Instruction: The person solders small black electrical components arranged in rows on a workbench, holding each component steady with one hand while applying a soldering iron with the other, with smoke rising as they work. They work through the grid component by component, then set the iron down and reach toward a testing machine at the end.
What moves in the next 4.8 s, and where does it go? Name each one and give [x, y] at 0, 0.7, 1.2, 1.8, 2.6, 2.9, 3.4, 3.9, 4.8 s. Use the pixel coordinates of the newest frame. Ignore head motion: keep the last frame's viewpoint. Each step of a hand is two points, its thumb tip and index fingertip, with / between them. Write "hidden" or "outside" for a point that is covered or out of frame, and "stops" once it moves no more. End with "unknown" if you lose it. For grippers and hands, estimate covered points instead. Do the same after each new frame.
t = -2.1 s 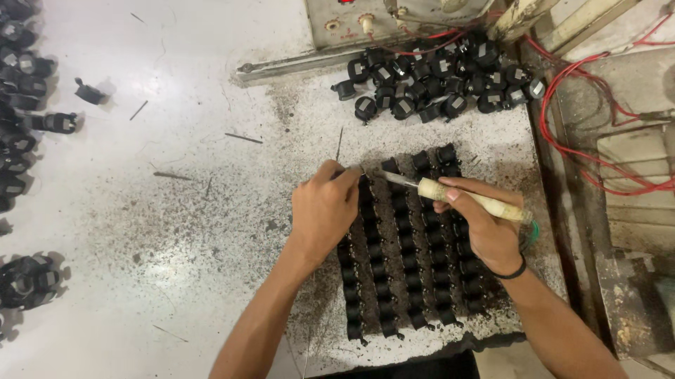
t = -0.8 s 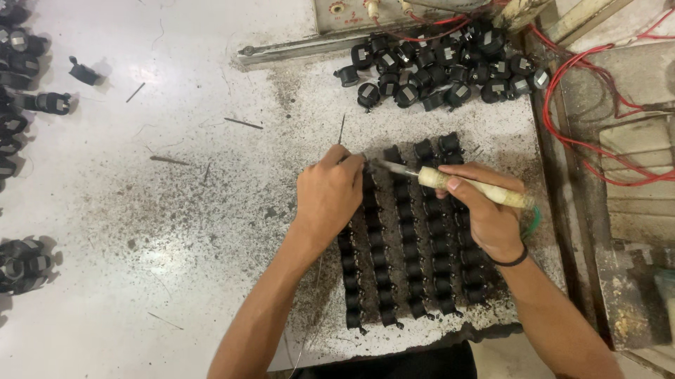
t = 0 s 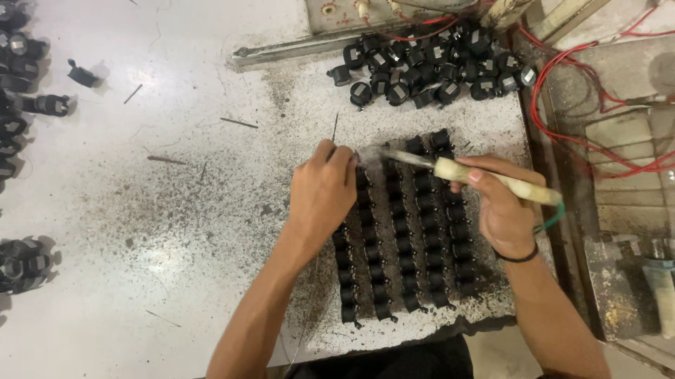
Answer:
soldering iron with cream handle: [470, 176] [456, 193] [459, 195] [457, 194] [459, 214] [460, 216] [467, 215] [462, 217] [467, 239]
thin solder wire: [313, 291] [305, 318] [304, 319] [303, 320] hidden hidden hidden hidden hidden
left hand: [350, 162]/[349, 158] [352, 185]/[358, 177] [356, 186]/[361, 177] [355, 181]/[358, 176] [361, 201]/[365, 194] [358, 209]/[366, 199] [359, 205]/[366, 196] [361, 200]/[366, 191] [365, 225]/[371, 212]
right hand: [470, 176]/[460, 163] [454, 190]/[445, 180] [457, 192]/[448, 181] [454, 192]/[444, 180] [460, 209]/[451, 199] [460, 211]/[451, 200] [465, 210]/[459, 197] [458, 211]/[451, 200] [467, 233]/[458, 221]

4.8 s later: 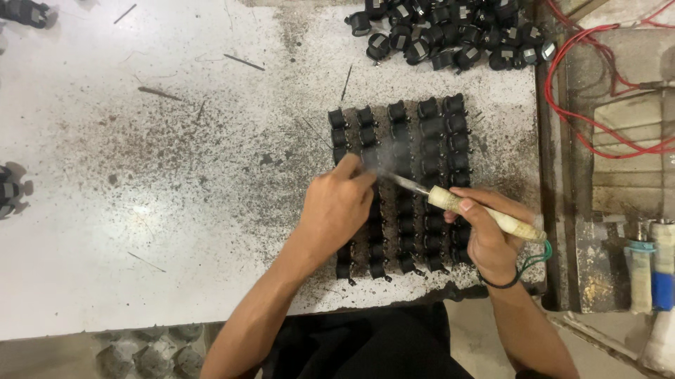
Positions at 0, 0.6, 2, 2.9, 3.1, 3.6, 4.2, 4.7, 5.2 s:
soldering iron with cream handle: [465, 207] [468, 213] [466, 235] [467, 234] [467, 235] [470, 253] [465, 262] [471, 261] [478, 258]
left hand: [365, 187]/[372, 175] [365, 180]/[372, 171] [372, 202]/[375, 195] [367, 199]/[375, 191] [369, 198]/[375, 188] [364, 220]/[375, 208] [366, 224]/[379, 212] [368, 222]/[374, 211] [373, 213]/[371, 211]
right hand: [466, 202]/[459, 190] [469, 206]/[462, 192] [467, 231]/[459, 217] [474, 231]/[468, 217] [470, 232]/[464, 218] [472, 252]/[466, 234] [466, 259]/[460, 242] [473, 259]/[468, 242] [482, 255]/[473, 240]

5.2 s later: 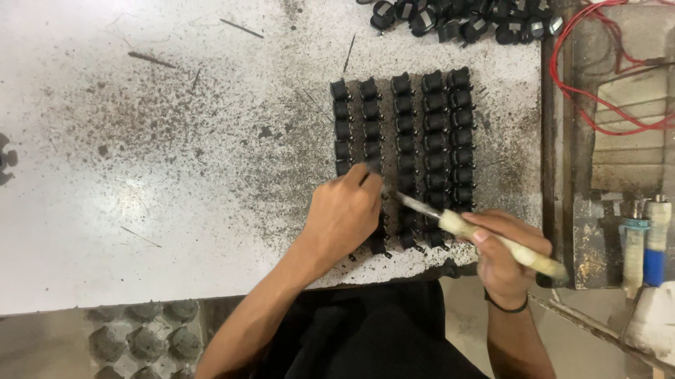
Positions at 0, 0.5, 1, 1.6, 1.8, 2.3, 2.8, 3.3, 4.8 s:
soldering iron with cream handle: [477, 235] [464, 254] [469, 257] [468, 254] [462, 260] [465, 280] [472, 282] [462, 286] hidden
left hand: [374, 189]/[372, 187] [369, 218]/[377, 204] [369, 219]/[377, 206] [366, 217]/[375, 202] [366, 217]/[375, 206] [367, 241]/[375, 226] [369, 241]/[378, 226] [368, 240]/[377, 223] [384, 248]/[392, 224]
right hand: [481, 231]/[472, 217] [468, 252]/[461, 236] [471, 258]/[464, 240] [473, 257]/[466, 237] [470, 258]/[463, 240] [471, 282]/[463, 257] [474, 285]/[468, 269] [467, 286]/[463, 269] unknown

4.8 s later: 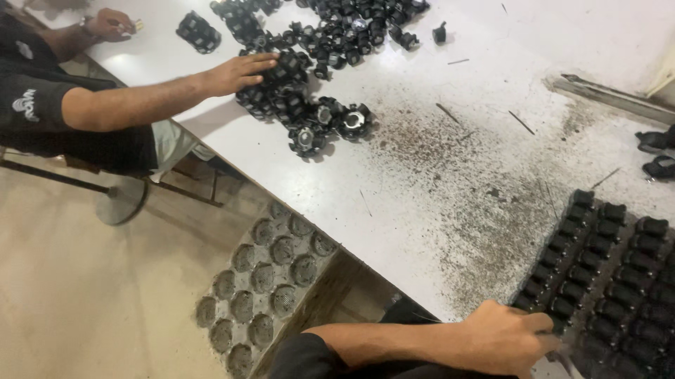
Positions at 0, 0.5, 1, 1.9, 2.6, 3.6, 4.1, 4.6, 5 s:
thin solder wire: hidden hidden [441, 304] [462, 340] [459, 341] hidden hidden hidden hidden
left hand: [534, 366]/[556, 351] [541, 342]/[554, 333] outside [562, 377]/[579, 369] [549, 375]/[574, 369] [579, 352]/[623, 352] [565, 364]/[594, 359] [569, 361]/[585, 356] [567, 358]/[584, 354]

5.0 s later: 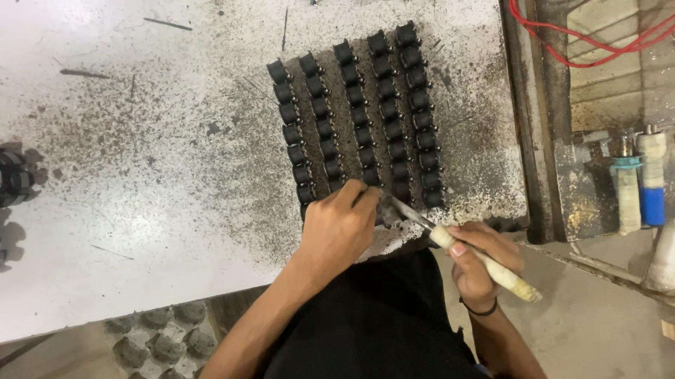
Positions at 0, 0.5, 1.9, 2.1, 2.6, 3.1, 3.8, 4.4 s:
soldering iron with cream handle: [462, 248] [465, 229] [462, 225] [461, 225] [463, 200] [458, 205] [461, 204] [460, 182]
left hand: [368, 208]/[374, 195] [352, 183]/[374, 156] [362, 190]/[369, 176] [362, 188]/[367, 177] [355, 157]/[374, 127] [361, 175]/[368, 159] [361, 175]/[366, 162] [347, 148]/[363, 116]
right hand: [462, 245]/[457, 229] [462, 229]/[460, 212] [466, 222]/[464, 203] [462, 222]/[459, 206] [461, 198]/[460, 183] [454, 205]/[452, 187] [463, 202]/[462, 185] [468, 180]/[466, 166]

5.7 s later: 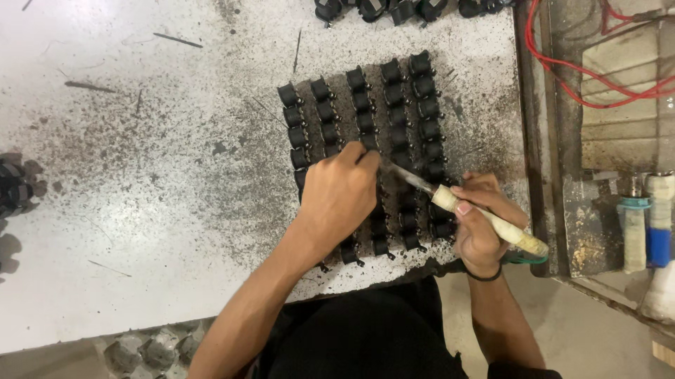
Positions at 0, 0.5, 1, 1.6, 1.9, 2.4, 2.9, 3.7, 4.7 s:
soldering iron with cream handle: [465, 210] [461, 189] [465, 185] [464, 184] [465, 185] [462, 186] [465, 160] [464, 158] [459, 157]
left hand: [363, 173]/[370, 162] [354, 148]/[374, 122] [362, 153]/[370, 140] [362, 152]/[371, 139] [360, 156]/[371, 139] [359, 151]/[369, 139] [361, 111]/[384, 87] [360, 125]/[366, 119] [359, 121]/[362, 118]
right hand: [465, 206]/[462, 191] [457, 183]/[457, 168] [462, 179]/[458, 166] [463, 175]/[457, 167] [462, 179]/[458, 167] [460, 179]/[457, 165] [461, 153]/[458, 142] [458, 151]/[451, 141] [451, 150]/[446, 140]

